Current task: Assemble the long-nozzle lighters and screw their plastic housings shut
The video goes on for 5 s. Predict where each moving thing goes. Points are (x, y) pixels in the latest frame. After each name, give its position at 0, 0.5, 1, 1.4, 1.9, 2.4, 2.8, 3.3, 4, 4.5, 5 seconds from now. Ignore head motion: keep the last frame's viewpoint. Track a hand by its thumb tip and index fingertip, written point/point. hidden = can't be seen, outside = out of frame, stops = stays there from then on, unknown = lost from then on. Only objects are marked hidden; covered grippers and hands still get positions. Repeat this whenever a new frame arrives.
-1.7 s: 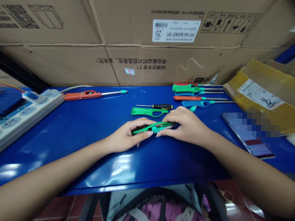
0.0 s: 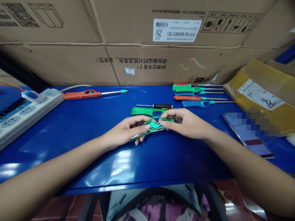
left hand: (154, 126)/(157, 123) (153, 123)/(155, 119) (152, 122)/(154, 118) (153, 124)/(154, 120) (153, 127)/(155, 123) (154, 129)/(154, 123) (154, 129)/(155, 124) (152, 127)/(152, 125) stops
right hand: (159, 124)/(159, 126) (164, 126)/(168, 115) (165, 124)/(174, 131) (164, 116)/(170, 113) (165, 125)/(162, 127) (161, 127)/(161, 124) (159, 130)/(157, 124) (156, 129)/(155, 124) (165, 130)/(168, 129) (165, 128)/(165, 128) (164, 128)/(164, 132)

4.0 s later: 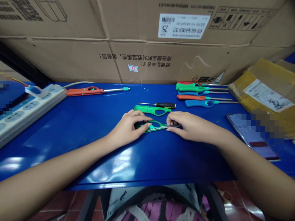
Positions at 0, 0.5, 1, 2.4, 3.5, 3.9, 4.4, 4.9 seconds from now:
right hand: (168, 129)/(171, 128) (168, 127)/(168, 127) (167, 127)/(167, 131) (168, 126)/(168, 131) (166, 124)/(164, 128) (165, 124)/(162, 126) (163, 127)/(165, 130) (167, 128)/(163, 132)

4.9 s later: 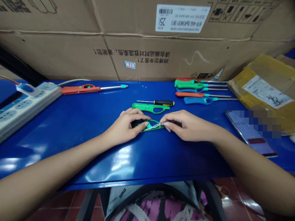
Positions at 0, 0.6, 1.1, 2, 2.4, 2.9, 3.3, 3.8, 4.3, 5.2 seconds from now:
left hand: (148, 123)/(152, 120) (152, 129)/(154, 126) (152, 127)/(151, 128) (152, 130)/(157, 127) (151, 130)/(158, 127) (151, 128)/(157, 124) (151, 128)/(159, 124) (150, 127)/(153, 126) (150, 128)/(152, 129) (149, 126)/(151, 128)
right hand: (165, 126)/(161, 129) (163, 127)/(154, 129) (160, 129)/(154, 125) (159, 126)/(158, 128) (161, 124)/(160, 127) (160, 124)/(160, 127) (159, 124)/(161, 126) (165, 125)/(167, 125) (160, 127)/(161, 129) (161, 127)/(162, 128)

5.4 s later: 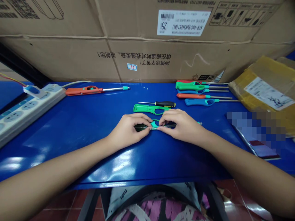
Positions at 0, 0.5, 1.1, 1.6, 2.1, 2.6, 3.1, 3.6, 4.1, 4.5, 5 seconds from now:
green plastic housing cover: (150, 109) (150, 109) (150, 109) (150, 109) (150, 109) (150, 109) (150, 109) (150, 109) (150, 109) (151, 109) (151, 116)
left hand: (151, 128)/(153, 129) (152, 130)/(156, 129) (152, 134)/(158, 131) (151, 132)/(156, 132) (151, 134)/(157, 132) (151, 133)/(156, 130) (151, 131)/(157, 128) (141, 125)/(152, 122) (144, 123)/(153, 119) (139, 110)/(139, 104) (145, 121)/(145, 111)
right hand: (158, 128)/(161, 128) (160, 127)/(161, 128) (164, 126)/(162, 128) (162, 126)/(166, 127) (168, 126)/(166, 128) (170, 124)/(168, 127) (170, 123)/(168, 125) (157, 126)/(156, 126) (161, 119)/(161, 119) (172, 113)/(170, 109) (173, 114)/(167, 115)

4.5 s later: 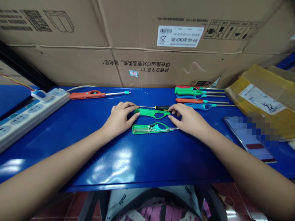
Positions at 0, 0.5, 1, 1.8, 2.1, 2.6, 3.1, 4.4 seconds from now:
green plastic housing cover: (151, 113) (151, 119) (152, 118) (154, 119) (152, 117) (153, 124) stops
left hand: (139, 113)/(140, 108) (145, 124)/(146, 115) (147, 121)/(146, 117) (148, 125)/(148, 120) (147, 125)/(148, 116) (149, 131)/(151, 122) (148, 133)/(151, 126) (141, 131)/(148, 123)
right hand: (171, 117)/(169, 113) (172, 118)/(167, 119) (169, 124)/(174, 126) (167, 126)/(168, 121) (169, 122)/(169, 120) (171, 127)/(172, 124) (172, 131)/(175, 130) (171, 128)/(172, 127)

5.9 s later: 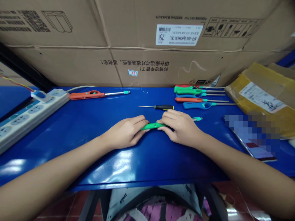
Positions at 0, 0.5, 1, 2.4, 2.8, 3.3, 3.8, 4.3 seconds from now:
green long-nozzle lighter body: (155, 127) (155, 119) (154, 118) (153, 123) (154, 126) (156, 118) (161, 134) (159, 132)
green plastic housing cover: (152, 125) (152, 117) (151, 116) (150, 121) (151, 123) (153, 117) (159, 132) (157, 130)
black and yellow screwdriver: (158, 107) (158, 107) (158, 107) (158, 107) (158, 107) (158, 107) (160, 105) (162, 101)
left hand: (148, 130)/(150, 128) (142, 123)/(145, 119) (146, 123)/(150, 118) (146, 126)/(150, 122) (148, 127)/(150, 125) (142, 120)/(146, 116) (148, 135)/(155, 125) (147, 134)/(150, 125)
right hand: (159, 126)/(158, 126) (166, 120)/(165, 117) (167, 117)/(165, 114) (164, 122)/(161, 121) (161, 127)/(165, 127) (165, 120)/(169, 118) (167, 109)/(169, 109) (166, 106)/(170, 106)

